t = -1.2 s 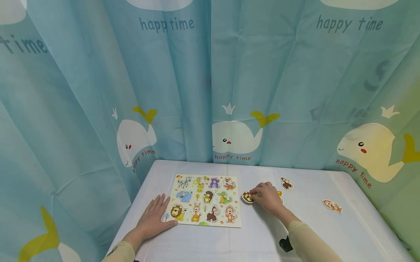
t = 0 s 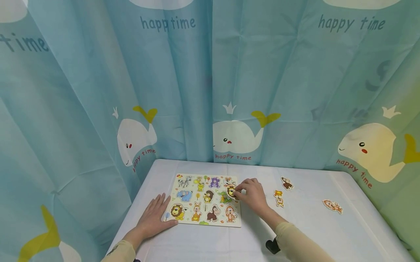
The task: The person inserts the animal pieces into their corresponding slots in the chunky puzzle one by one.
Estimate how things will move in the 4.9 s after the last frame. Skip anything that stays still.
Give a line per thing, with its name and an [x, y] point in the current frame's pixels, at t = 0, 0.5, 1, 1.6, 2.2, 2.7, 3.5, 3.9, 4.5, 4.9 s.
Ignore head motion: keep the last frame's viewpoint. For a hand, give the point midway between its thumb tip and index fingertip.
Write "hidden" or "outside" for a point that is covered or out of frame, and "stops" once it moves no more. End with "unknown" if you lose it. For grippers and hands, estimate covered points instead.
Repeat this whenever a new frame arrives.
lion puzzle piece: [232, 191] [224, 194] [211, 197] [198, 200] [189, 202] [184, 203] [177, 210] stops
right hand: [234, 194] [225, 195] [213, 198] [199, 201] [191, 203] [186, 204] [179, 210] stops

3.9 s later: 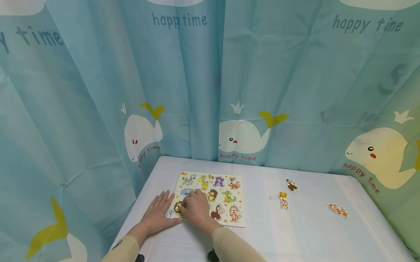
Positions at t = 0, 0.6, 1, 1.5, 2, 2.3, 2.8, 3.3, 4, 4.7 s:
right hand: [181, 209] [182, 209] [182, 210] [182, 209] [197, 199] [211, 194] [234, 192] [248, 194] [270, 198] [283, 201]

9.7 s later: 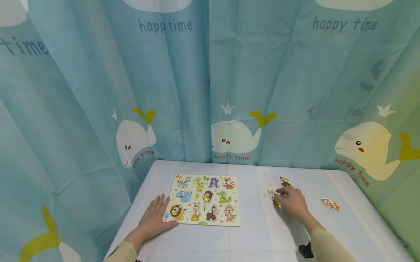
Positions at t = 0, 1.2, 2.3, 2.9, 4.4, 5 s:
orange kangaroo puzzle piece: [274, 197] [274, 198] [270, 195] [254, 196] [216, 202] [202, 208]
right hand: [276, 196] [275, 199] [271, 196] [254, 196] [215, 201] [201, 206]

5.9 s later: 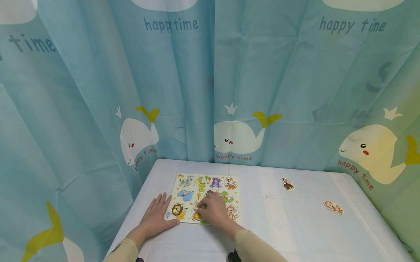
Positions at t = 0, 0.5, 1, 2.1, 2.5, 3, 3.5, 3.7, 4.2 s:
right hand: [196, 211] [196, 212] [196, 213] [211, 199] [227, 194] [254, 190] [277, 191] [285, 189] [292, 185]

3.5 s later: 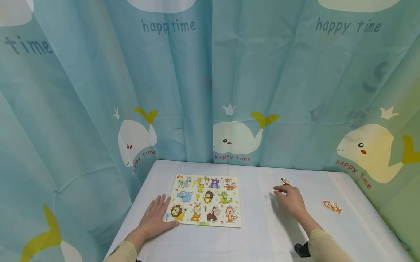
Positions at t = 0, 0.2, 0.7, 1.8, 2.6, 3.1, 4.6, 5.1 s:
brown ostrich puzzle piece: [285, 182] [285, 182] [285, 182] [285, 183] [284, 183] [284, 183] [267, 198] [267, 199]
right hand: [276, 191] [284, 189] [291, 185] [290, 185] [290, 185] [290, 184] [272, 199] [270, 199]

